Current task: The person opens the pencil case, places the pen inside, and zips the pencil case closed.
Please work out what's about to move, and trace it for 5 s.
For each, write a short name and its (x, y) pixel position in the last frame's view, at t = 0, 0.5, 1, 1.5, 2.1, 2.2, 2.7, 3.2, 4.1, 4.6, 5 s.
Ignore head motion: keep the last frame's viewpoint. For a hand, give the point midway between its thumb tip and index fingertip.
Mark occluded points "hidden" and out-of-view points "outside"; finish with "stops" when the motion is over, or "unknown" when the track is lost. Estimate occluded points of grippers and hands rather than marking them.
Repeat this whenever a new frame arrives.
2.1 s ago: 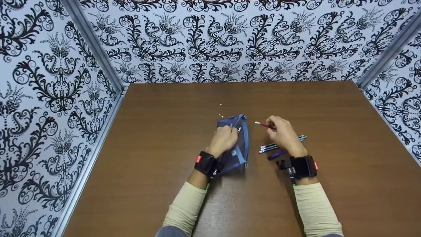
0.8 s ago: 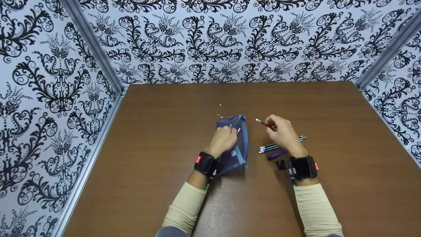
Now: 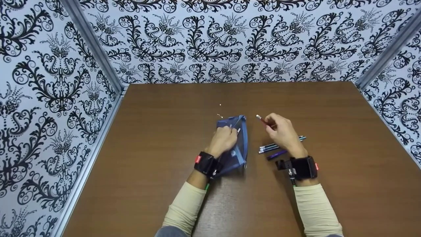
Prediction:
red pencil with white eraser: (272, 128) (271, 128) (270, 127) (270, 127) (270, 127) (270, 127) (269, 127) (268, 126) (266, 123) stops

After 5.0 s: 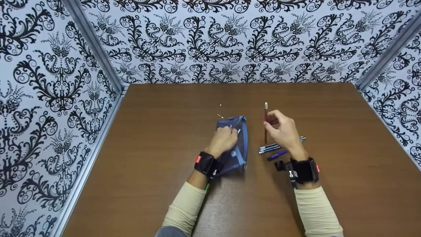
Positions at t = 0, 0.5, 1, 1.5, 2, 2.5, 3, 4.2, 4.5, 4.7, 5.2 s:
red pencil with white eraser: (266, 123) (266, 123) (265, 123) (264, 122) (264, 122) (263, 123) (263, 123) (256, 126) (255, 126) (254, 127) (252, 128)
right hand: (267, 122) (267, 121) (267, 121) (266, 121) (266, 120) (267, 118) (267, 118) (261, 121) (259, 122) (258, 123) (255, 125)

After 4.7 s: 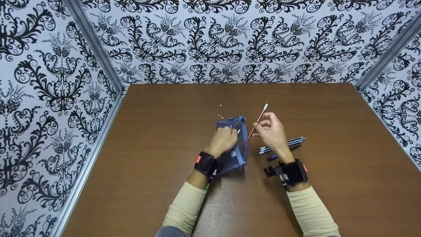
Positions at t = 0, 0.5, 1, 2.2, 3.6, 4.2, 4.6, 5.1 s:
red pencil with white eraser: (255, 127) (253, 128) (251, 130) (245, 134) (240, 136) (237, 141) hidden hidden
right hand: (258, 123) (255, 125) (254, 127) (248, 133) (244, 136) (242, 138) (248, 134) (260, 135)

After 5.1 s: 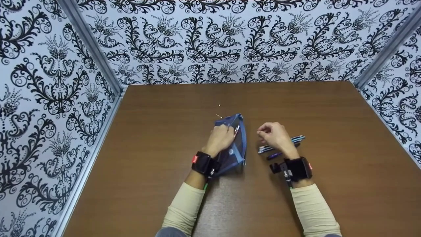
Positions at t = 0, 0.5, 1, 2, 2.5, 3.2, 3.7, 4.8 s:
right hand: (259, 135) (266, 138) (276, 141) (278, 146) stops

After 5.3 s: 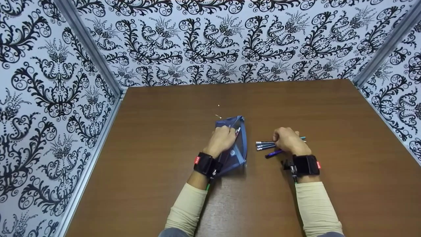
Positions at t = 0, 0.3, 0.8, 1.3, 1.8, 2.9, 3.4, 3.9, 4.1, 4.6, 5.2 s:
black pencil with white eraser: (280, 142) (279, 138) (277, 134) (277, 134) (276, 135) (274, 134) (272, 132) (269, 132) (270, 131) (269, 128) (269, 127)
right hand: (278, 145) (277, 141) (276, 134) (276, 133) (274, 133) (273, 131) (273, 129) (270, 129) (270, 128) (271, 125) (272, 124)

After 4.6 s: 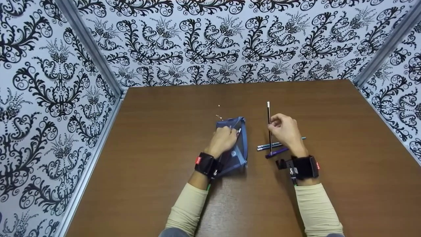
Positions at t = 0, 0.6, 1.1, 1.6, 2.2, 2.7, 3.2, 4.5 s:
black pencil with white eraser: (270, 128) (270, 127) (269, 125) (269, 122) (267, 122) (264, 122) (259, 124) (248, 131)
right hand: (272, 125) (272, 124) (273, 122) (271, 121) (270, 121) (266, 121) (261, 123) (251, 131)

